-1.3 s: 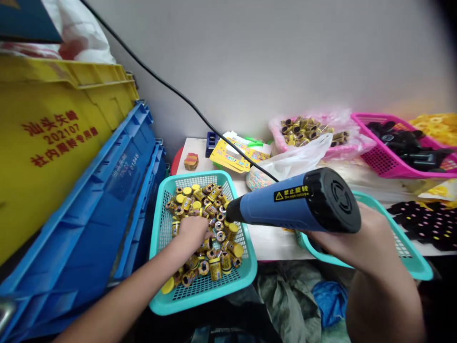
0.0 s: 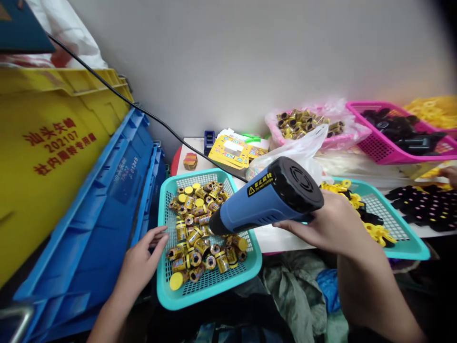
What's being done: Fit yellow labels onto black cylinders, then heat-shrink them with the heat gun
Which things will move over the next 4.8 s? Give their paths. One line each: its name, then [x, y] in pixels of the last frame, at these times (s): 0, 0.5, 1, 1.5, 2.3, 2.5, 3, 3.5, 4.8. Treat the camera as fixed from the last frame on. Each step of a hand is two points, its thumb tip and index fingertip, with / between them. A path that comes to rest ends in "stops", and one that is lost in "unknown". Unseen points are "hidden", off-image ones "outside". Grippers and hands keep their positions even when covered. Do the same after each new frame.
blue and black heat gun: [266, 198] [273, 190] [288, 188] [295, 167] [335, 137] [354, 138] [326, 135] [324, 147] [190, 169]
black cylinder with yellow end: hidden hidden hidden [235, 221] [288, 235] [303, 249] hidden hidden hidden
left hand: [167, 237]/[167, 230] [193, 203]/[196, 198] [207, 237]/[206, 237] [210, 234]/[213, 233] [282, 240]/[291, 233] [298, 248]/[305, 252] unknown
right hand: [278, 220]/[291, 215] [282, 210]/[298, 207] [299, 209]/[314, 206] [289, 189]/[306, 186] [329, 164]/[321, 166] [347, 166]/[337, 168] [339, 168]/[325, 165] [330, 182]/[320, 180] [205, 180]/[218, 164]

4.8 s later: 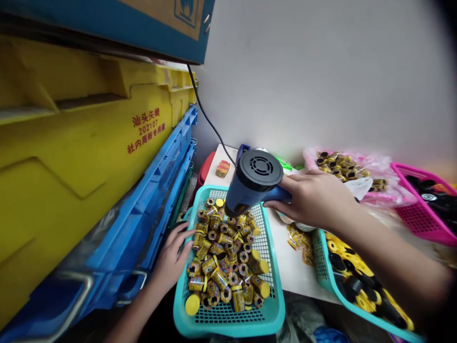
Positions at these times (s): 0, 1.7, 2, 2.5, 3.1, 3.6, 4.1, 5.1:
blue and black heat gun: [250, 185] [251, 181] [285, 189] [318, 192] [299, 190] [292, 198] [311, 207] [305, 208]
left hand: [190, 240]/[194, 233] [181, 271]/[176, 278] [178, 261]/[181, 279] [239, 213]/[242, 209] [231, 222]/[235, 220] [213, 214]/[214, 212] [222, 207]/[228, 207] [215, 208]/[219, 200]
right hand: [267, 202]/[281, 190] [261, 201]/[273, 190] [299, 207]/[308, 199] [333, 217]/[346, 214] [310, 213]/[322, 211] [305, 221]/[314, 214] [323, 232]/[337, 227] [315, 230]/[326, 227]

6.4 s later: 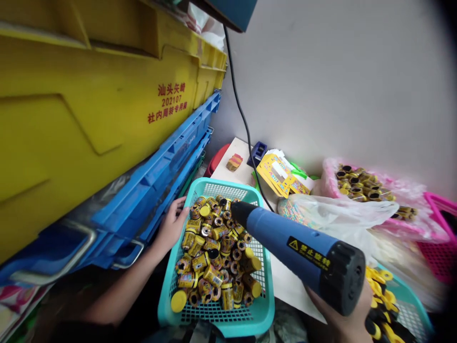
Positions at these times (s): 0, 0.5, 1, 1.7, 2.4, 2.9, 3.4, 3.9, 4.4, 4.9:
blue and black heat gun: [300, 225] [306, 231] [308, 223] [340, 234] [335, 227] [313, 211] [315, 201] [303, 196] [299, 194] [282, 190]
left hand: [188, 207]/[186, 199] [188, 207]/[186, 199] [188, 207]/[186, 199] [232, 214]/[234, 215] [224, 211]/[226, 210] [185, 212]/[179, 199] [187, 215]/[186, 205] stops

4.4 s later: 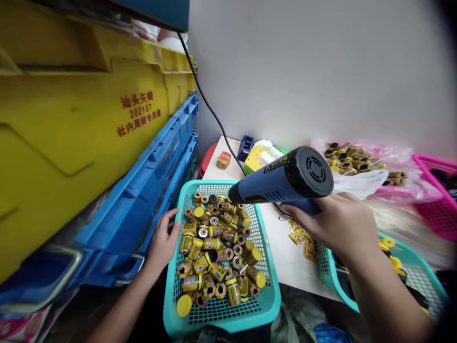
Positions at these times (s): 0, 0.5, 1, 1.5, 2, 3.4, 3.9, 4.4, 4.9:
blue and black heat gun: [281, 179] [262, 178] [318, 208] [368, 204] [375, 217] [314, 216] [308, 217] [313, 216] [315, 216]
left hand: [179, 221]/[178, 211] [179, 221]/[179, 212] [193, 222]/[195, 212] [248, 219]/[247, 210] [242, 220]/[250, 220] [182, 221]/[178, 208] stops
right hand: [288, 205]/[305, 202] [269, 204]/[287, 202] [332, 238]/[350, 230] [357, 236]/[389, 232] [369, 247]/[394, 253] [319, 248]/[358, 255] [318, 248]/[355, 256] [321, 248]/[360, 257] [321, 245]/[359, 255]

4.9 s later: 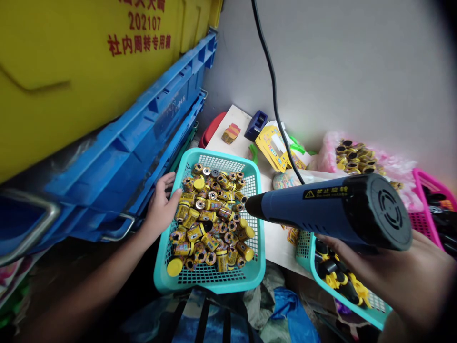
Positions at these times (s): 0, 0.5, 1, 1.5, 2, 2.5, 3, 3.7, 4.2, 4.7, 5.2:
blue and black heat gun: [328, 209] [319, 206] [353, 214] [359, 230] [317, 196] [315, 189] [362, 205] [331, 201] [324, 198] [311, 184] [329, 202]
pile of yellow-labelled cylinders: [211, 218] [211, 218] [213, 222] [214, 224] [213, 223] [213, 223] [212, 224] [213, 223] [213, 223] [214, 224] [220, 231]
left hand: [181, 189]/[174, 175] [180, 194]/[174, 177] [225, 200]/[225, 198] [226, 198]/[232, 196] [184, 188]/[186, 186] [205, 194]/[207, 191] [232, 202]/[233, 199] [185, 183]/[183, 184] [181, 187]/[179, 179] [206, 196]/[205, 180] [222, 213]/[219, 198]
right hand: [327, 237]/[365, 252] [319, 231]/[343, 249] [345, 243]/[373, 251] [352, 254]/[367, 257] [319, 224]/[335, 231] [315, 219]/[340, 229] [351, 233]/[367, 244] [335, 231]/[344, 235] [329, 230]/[344, 236] [307, 211]/[325, 222] [331, 231]/[337, 235]

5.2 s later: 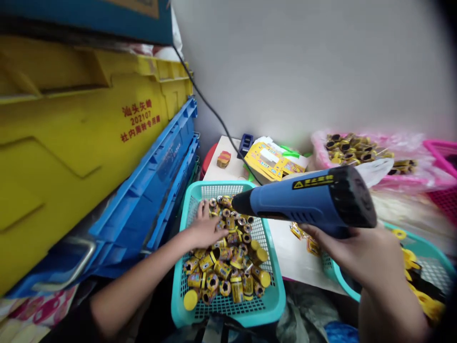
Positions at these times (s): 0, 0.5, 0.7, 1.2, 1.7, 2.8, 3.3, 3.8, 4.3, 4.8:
blue and black heat gun: [303, 199] [303, 198] [314, 201] [336, 214] [348, 217] [337, 207] [310, 203] [300, 204] [339, 193] [381, 218]
teal basket of labelled cylinders: [227, 252] [227, 252] [227, 252] [227, 252] [227, 252] [227, 252] [227, 252] [228, 249] [238, 239] [238, 239]
pile of yellow-labelled cylinders: [226, 252] [230, 261] [235, 261] [238, 266] [243, 262] [242, 262] [254, 259] [233, 249] [247, 238] [244, 238]
left hand: [224, 233]/[221, 220] [231, 226]/[230, 218] [230, 236]/[226, 240] [242, 247]/[235, 246] [232, 217]/[244, 209] [239, 218]/[247, 213] [210, 202]/[208, 193] [197, 209]/[198, 200] [230, 313]/[225, 328] [230, 235]/[236, 230]
right hand: [308, 226]/[326, 230] [305, 223]/[323, 226] [315, 226]/[330, 229] [343, 241]/[353, 245] [353, 244]/[362, 247] [338, 233]/[357, 239] [316, 227]/[333, 230] [311, 228]/[324, 226] [338, 223]/[357, 231] [387, 255]/[412, 262]

